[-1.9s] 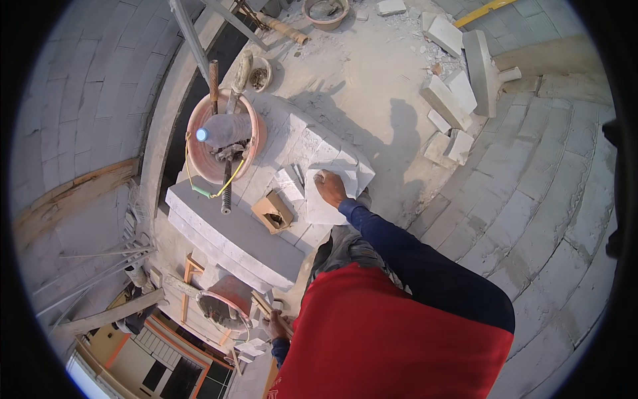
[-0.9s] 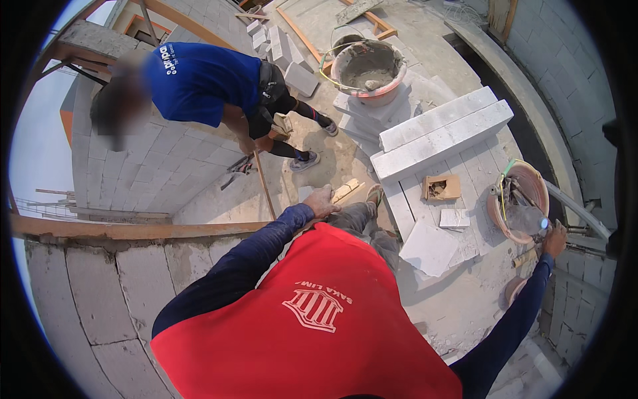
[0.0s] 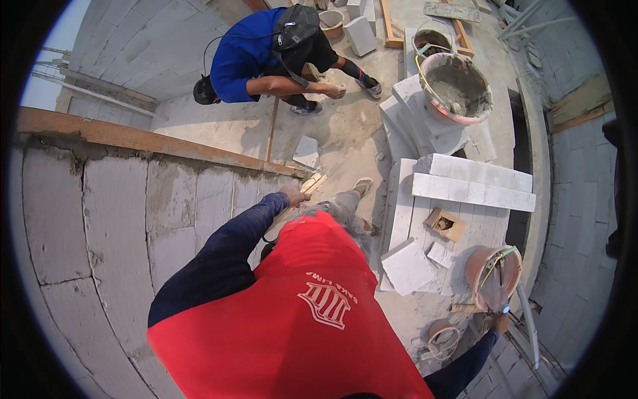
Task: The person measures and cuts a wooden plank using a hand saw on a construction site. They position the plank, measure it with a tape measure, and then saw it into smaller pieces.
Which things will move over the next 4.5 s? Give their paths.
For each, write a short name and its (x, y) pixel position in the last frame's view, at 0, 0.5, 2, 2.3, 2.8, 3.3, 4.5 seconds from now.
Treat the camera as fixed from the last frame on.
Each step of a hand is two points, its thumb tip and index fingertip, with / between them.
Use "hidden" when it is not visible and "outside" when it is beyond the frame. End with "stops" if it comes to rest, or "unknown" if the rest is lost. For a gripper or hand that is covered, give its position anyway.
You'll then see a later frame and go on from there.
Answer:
short wooden strip with nails: (308, 185) (312, 184) (280, 184) (260, 186) (254, 173) (261, 123) (235, 91)
short flat wooden strip: (314, 188) (319, 184) (286, 180) (266, 182) (259, 169) (267, 121) (239, 87)
metal claw hammer: hidden hidden hidden (240, 89) (271, 86) (312, 115) (341, 74)
left hand: (309, 198)/(299, 200) (315, 200)/(307, 195) (285, 194)/(278, 190) (268, 198)/(256, 197) (262, 183)/(255, 189) (268, 129)/(258, 135) (238, 86)/(237, 101)
right hand: (500, 312)/(502, 313) (499, 309)/(501, 314) (307, 130)/(313, 130) (262, 94)/(255, 85) (272, 91)/(276, 86) (312, 122)/(323, 125) (340, 82)/(346, 85)

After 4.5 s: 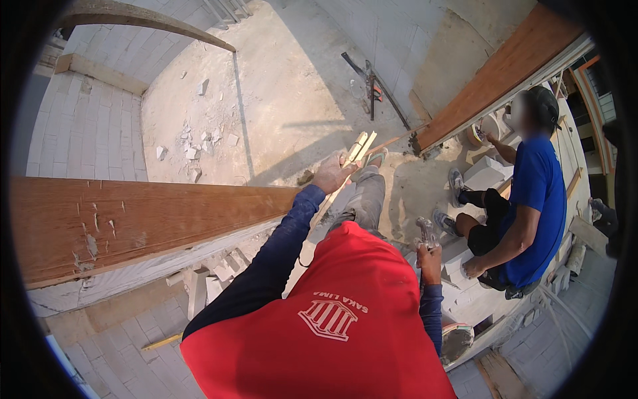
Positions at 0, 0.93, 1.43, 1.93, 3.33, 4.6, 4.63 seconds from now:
short wooden strip with nails: (351, 157) (458, 44) (501, 34) hidden (547, 152) (586, 181) (586, 179)
short flat wooden strip: (359, 159) (468, 51) (506, 44) hidden (543, 154) (586, 184) (586, 182)
metal claw hammer: (429, 239) (447, 183) (454, 166) hidden (496, 245) hidden hidden
left hand: (360, 163)/(341, 165) (462, 60)/(451, 48) (515, 26)/(499, 13) (480, 12)/(469, 7) (552, 158)/(543, 158) (588, 179)/(587, 185) (589, 177)/(587, 183)
right hand: (419, 245)/(419, 250) (453, 156)/(448, 159) (466, 145)/(465, 147) (460, 152)/(461, 148) (502, 236)/(499, 237) (550, 235)/(547, 237) (551, 234)/(548, 236)

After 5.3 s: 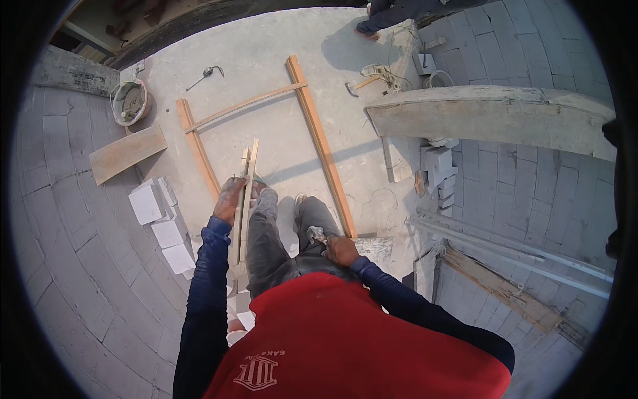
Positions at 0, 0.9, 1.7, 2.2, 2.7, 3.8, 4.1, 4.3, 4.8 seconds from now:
wooden door frame: (321, 145) (321, 145) (321, 145) (321, 145) (321, 145) (321, 145) (329, 173) (330, 175) (225, 234)
short wooden strip with nails: (239, 199) (270, 83) (300, 102) (322, 141) (322, 139) (327, 113) (321, 115) (321, 115) (326, 108)
short flat wooden strip: (247, 199) (276, 89) (299, 106) (322, 148) (322, 145) (325, 118) (319, 118) (319, 118) (321, 110)
metal claw hammer: (322, 238) (296, 166) (260, 184) (252, 183) stops
cement-stained flat board: (371, 247) (371, 247) (371, 247) (371, 247) (349, 252) (287, 238) stops
left hand: (245, 176)/(249, 180) (293, 74)/(284, 75) (294, 101)/(296, 94) (315, 138)/(323, 136) (316, 136)/(323, 133) (319, 111)/(323, 106) (312, 113)/(318, 106) (311, 114)/(318, 107) (315, 106)/(324, 102)
right hand: (322, 253)/(331, 245) (289, 168)/(291, 175) (248, 181)/(247, 185) (297, 218)/(299, 225) (326, 245)/(325, 248) (254, 228)/(252, 234) (212, 217)/(202, 221) (209, 210)/(198, 211) (216, 195)/(205, 198)

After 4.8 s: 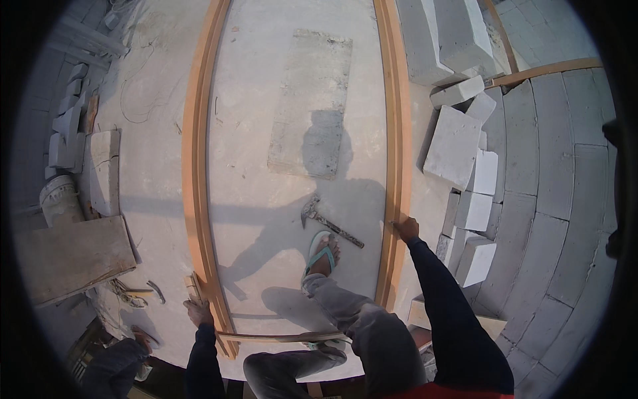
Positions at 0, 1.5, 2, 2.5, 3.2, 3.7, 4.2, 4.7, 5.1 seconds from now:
wooden door frame: (399, 150) (355, 73) (215, 46) (79, 10) outside outside (496, 146) (499, 145) (367, 106)
short wooden strip with nails: (191, 291) outside outside hidden hidden hidden outside outside outside
short flat wooden strip: (197, 289) outside outside hidden hidden hidden outside outside outside
left hand: (206, 298)/(193, 302) outside/(361, 3) outside unknown
right hand: (389, 222)/(403, 223) (373, 313)/(405, 301) (265, 290)/(269, 298) (79, 323)/(138, 353) unknown

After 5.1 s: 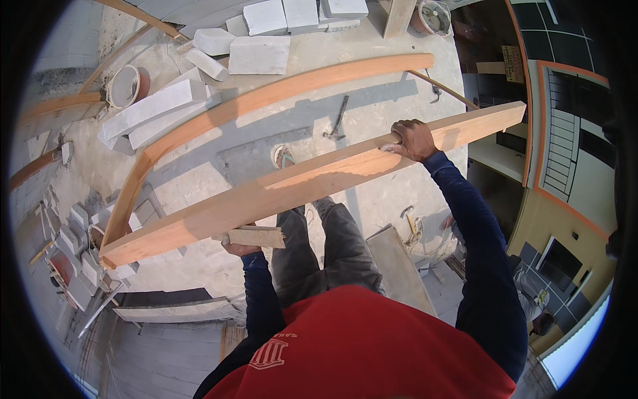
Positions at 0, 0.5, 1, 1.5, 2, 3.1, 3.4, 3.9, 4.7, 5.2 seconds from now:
wooden door frame: (309, 182) (323, 212) (296, 229) (318, 223) (304, 213) (344, 198) stops
short wooden strip with nails: (251, 240) (269, 254) (274, 257) (274, 249) (270, 254) (339, 263) (333, 249) (336, 234) (413, 204) (455, 198)
short flat wooden strip: (256, 235) (271, 248) (277, 253) (277, 246) (272, 251) (358, 258) (351, 262) (373, 247) (380, 240) (416, 196)
left hand: (219, 235)/(223, 220) (249, 252)/(252, 240) (253, 256)/(256, 245) (253, 246)/(258, 237) (259, 252)/(263, 245) (363, 255)/(351, 252) (340, 266)/(328, 253) (334, 244)/(327, 230) (401, 205)/(400, 192) (446, 188)/(445, 178)
right hand: (383, 153)/(396, 134) (366, 212)/(366, 194) (353, 226)/(353, 213) (343, 223)/(339, 215) (333, 211)/(330, 206) (365, 282)/(361, 279) (361, 287)/(369, 282) (386, 271)/(394, 263) (401, 252)/(400, 253) (433, 210)/(432, 210)

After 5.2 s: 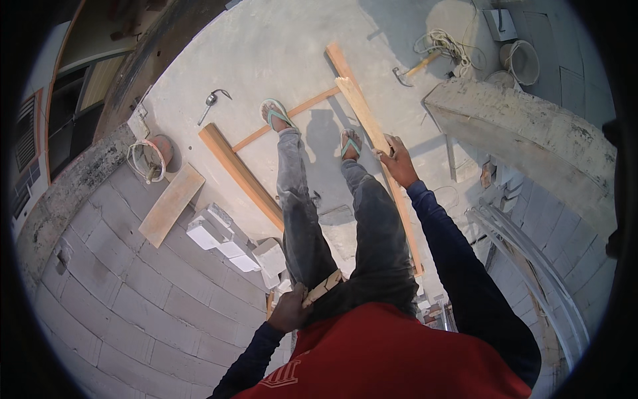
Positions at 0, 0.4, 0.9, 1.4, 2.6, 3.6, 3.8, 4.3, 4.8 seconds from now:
short wooden strip with nails: (320, 290) (279, 161) (287, 138) (322, 69) (335, 92) (328, 93) stops
short flat wooden strip: (367, 122) (356, 128) (334, 143) (346, 112) (324, 147) stops
left hand: (311, 302)/(302, 292) (299, 167)/(289, 156) (304, 133)/(303, 124) (323, 86)/(319, 76) (335, 144)/(331, 130) (301, 134)/(298, 128) (287, 136)/(285, 119) (211, 106)/(209, 105) (235, 137)/(214, 110)
right hand: (379, 152)/(381, 137) (358, 114)/(349, 118) (326, 142)/(329, 142) (345, 143)/(359, 136) (300, 214)/(304, 216) (268, 239)/(262, 234) (251, 238)/(248, 235) (221, 231)/(220, 228) (231, 229)/(231, 230)

